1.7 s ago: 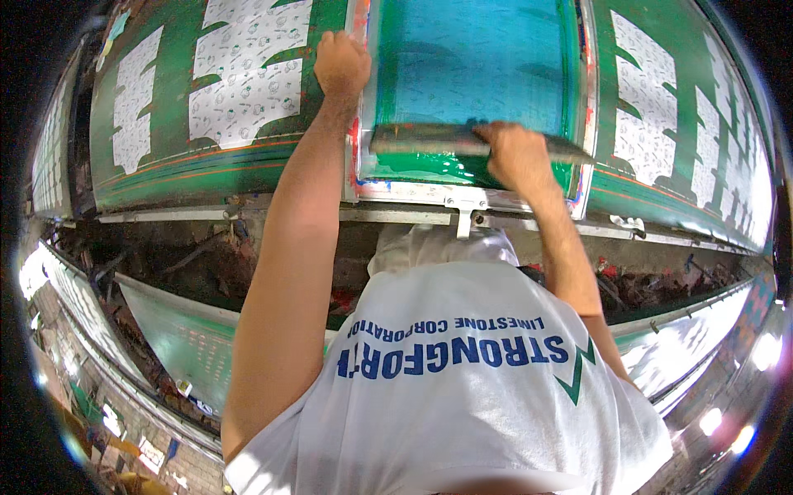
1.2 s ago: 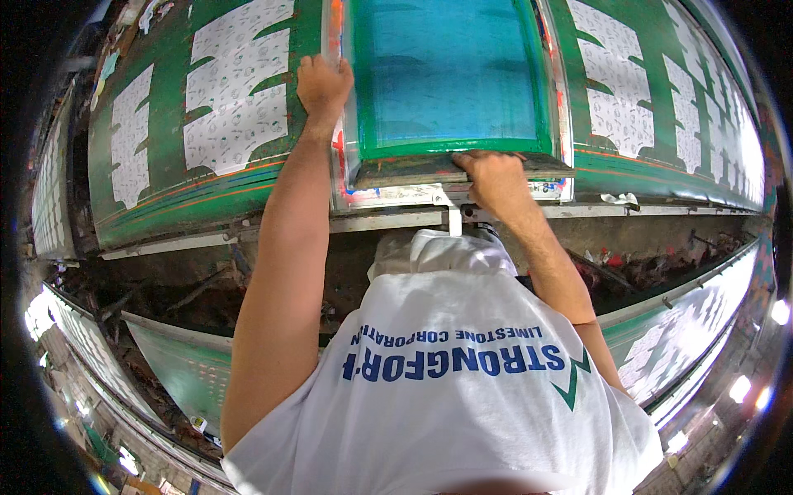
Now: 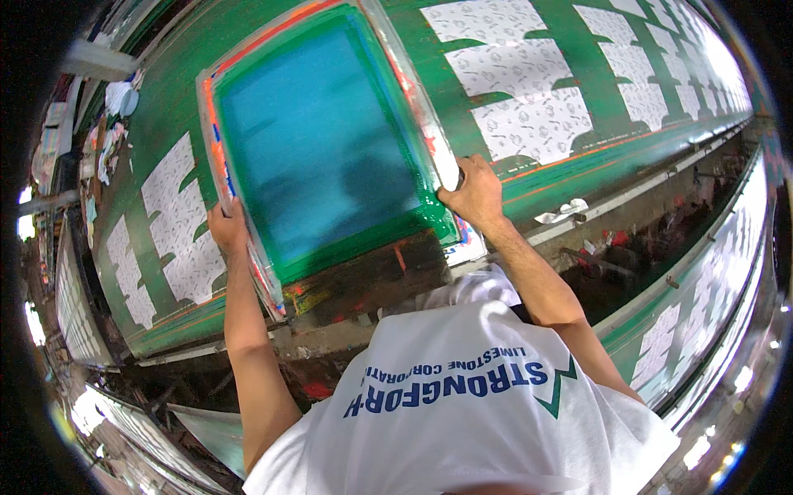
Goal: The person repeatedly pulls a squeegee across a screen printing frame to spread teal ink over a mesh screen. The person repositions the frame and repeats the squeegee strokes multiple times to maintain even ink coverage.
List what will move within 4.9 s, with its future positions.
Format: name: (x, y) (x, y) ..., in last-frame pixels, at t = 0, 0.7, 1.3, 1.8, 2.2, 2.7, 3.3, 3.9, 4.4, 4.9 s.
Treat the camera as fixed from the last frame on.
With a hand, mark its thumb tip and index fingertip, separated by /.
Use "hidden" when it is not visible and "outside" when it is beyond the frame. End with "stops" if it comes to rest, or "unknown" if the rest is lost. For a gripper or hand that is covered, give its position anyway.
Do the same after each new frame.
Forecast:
screen printing frame with blue mesh: (325, 139) (486, 91) (514, 93) (490, 97) (506, 88) (511, 85) (504, 83) (506, 94) (506, 82) (509, 81)
paint-stained wooden squeegee: (364, 280) (364, 280) (364, 280) (530, 213) (545, 198) (516, 99) outside (470, 19) (547, 149) (559, 180)
left hand: (237, 199)/(226, 202) (361, 99)/(335, 111) (403, 105)/(377, 114) (412, 111)/(389, 118) (420, 104)/(401, 112) (416, 109)/(407, 114) (421, 113)/(408, 121) (419, 112)/(405, 119) (419, 103)/(406, 113) (426, 103)/(403, 111)
right hand: (444, 188)/(453, 163) (590, 123)/(591, 103) (599, 135)/(602, 117) (588, 206)/(582, 182) (580, 203)/(568, 186) (536, 105)/(525, 93) outside (482, 22)/(479, 16) (563, 148)/(549, 142) (577, 184)/(566, 173)

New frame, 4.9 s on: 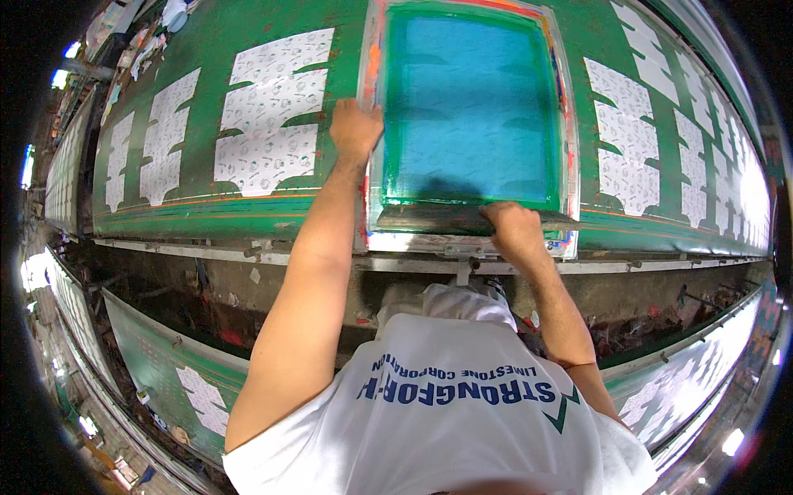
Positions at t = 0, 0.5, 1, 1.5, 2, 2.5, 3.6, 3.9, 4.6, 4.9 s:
screen printing frame with blue mesh: (471, 109) (462, 113) (471, 108) (480, 98) (595, 118) (620, 137) (614, 148) stops
paint-stained wooden squeegee: (476, 219) (470, 245) (470, 248) (470, 248) (470, 248) (470, 248) (618, 238) (617, 233) (597, 71) (609, 58)
left hand: (378, 106)/(356, 107) (366, 108)/(348, 111) (361, 111)/(343, 114) (358, 108)/(338, 110) (510, 97)/(489, 102) (555, 125)/(542, 130) (564, 128)/(548, 127) (558, 123)/(546, 123) (559, 129)/(547, 127) (560, 130)/(550, 128)
right hand: (497, 231)/(488, 215) (496, 267)/(493, 234) (556, 192)/(569, 178) (571, 190)/(582, 175) (646, 195)/(652, 184) (656, 208)/(660, 195) (637, 254)/(628, 234) (631, 241)/(627, 222) (611, 78)/(604, 73) (610, 61)/(608, 57)

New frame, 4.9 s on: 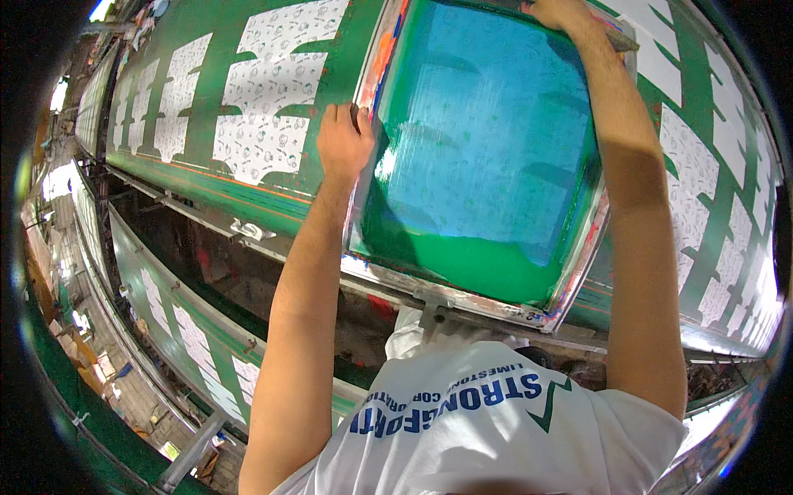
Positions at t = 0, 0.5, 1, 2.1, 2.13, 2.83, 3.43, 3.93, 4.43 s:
screen printing frame with blue mesh: (488, 139) (484, 156) (491, 143) (499, 150) (500, 147) (527, 129) (663, 204) (667, 210) (660, 216)
paint-stained wooden squeegee: (543, 10) (509, 62) (463, 253) (450, 282) stops
left hand: (363, 110)/(354, 109) (365, 107)/(356, 108) (376, 100)/(363, 100) (368, 110)/(348, 117) (368, 109)/(348, 117) (368, 99)/(346, 108) (582, 163)/(568, 164) (594, 180)/(579, 177) (596, 181)/(582, 178)
right hand: (529, 10)/(534, 6) (518, 73)/(512, 68) (488, 270)/(472, 238) (537, 285)/(556, 263) (557, 275)/(581, 257) (591, 257)/(613, 242) (675, 290)/(688, 278) stops

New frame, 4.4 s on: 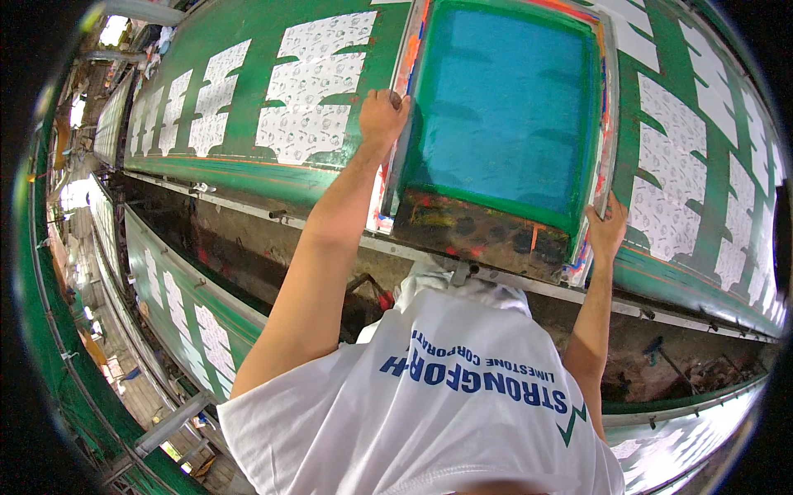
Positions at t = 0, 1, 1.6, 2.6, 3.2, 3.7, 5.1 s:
screen printing frame with blue mesh: (502, 111) (504, 129) (499, 122) (498, 113) (497, 114) (497, 125) (501, 115)
paint-stained wooden squeegee: (481, 235) (484, 214) (487, 226) (513, 46) (522, 6) (501, 39) (510, 103)
right hand: (590, 206)/(608, 191) (513, 231)/(502, 203) (516, 241)/(506, 214) (527, 54)/(515, 40) (520, 14)/(516, 5) (517, 44)/(501, 41) (522, 118)/(514, 102)

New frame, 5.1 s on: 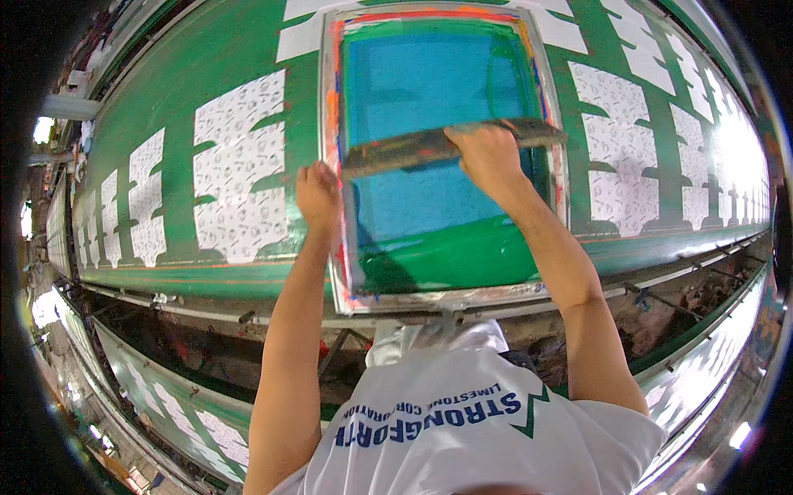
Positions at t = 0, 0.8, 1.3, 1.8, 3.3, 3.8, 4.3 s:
screen printing frame with blue mesh: (440, 151) (435, 150) (435, 148) (442, 158) (448, 150) (457, 135) (590, 138)
paint-stained wooden squeegee: (451, 144) (443, 28) (457, 87) (463, 225) (461, 292) stops
left hand: (324, 166)/(323, 166) (316, 176)/(312, 170) (318, 170)/(317, 166) (327, 160)/(325, 162) (328, 162)/(309, 164) (321, 161)/(309, 173) (487, 133)/(467, 138)
right hand: (465, 152)/(453, 138) (448, 31)/(446, 29) (462, 90)/(460, 88) (475, 233)/(468, 220) (549, 217)/(561, 202) (561, 217)/(574, 199) (647, 211)/(653, 199)

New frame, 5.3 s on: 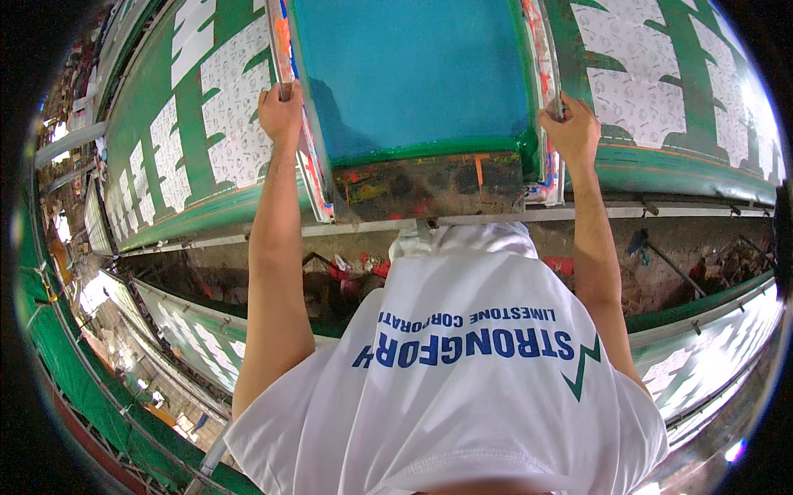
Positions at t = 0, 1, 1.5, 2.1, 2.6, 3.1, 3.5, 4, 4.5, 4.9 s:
paint-stained wooden squeegee: (429, 188) (467, 176) (499, 155) (481, 73) outside outside (469, 68) (495, 155) (475, 56) outside
left hand: (299, 83)/(288, 94) (322, 80)/(306, 87) (328, 76)/(313, 84) (315, 81)/(313, 86) (305, 88)/(305, 89) (306, 88)/(306, 90) (308, 83)/(310, 86) (312, 78)/(313, 82) (309, 84)/(310, 86) (306, 90)/(306, 90)
right hand: (546, 112)/(561, 93) (462, 203)/(436, 184) (464, 174)/(438, 152) (440, 84)/(421, 60) outside outside (440, 67)/(421, 59) (453, 176)/(436, 155) (436, 51)/(430, 45) outside

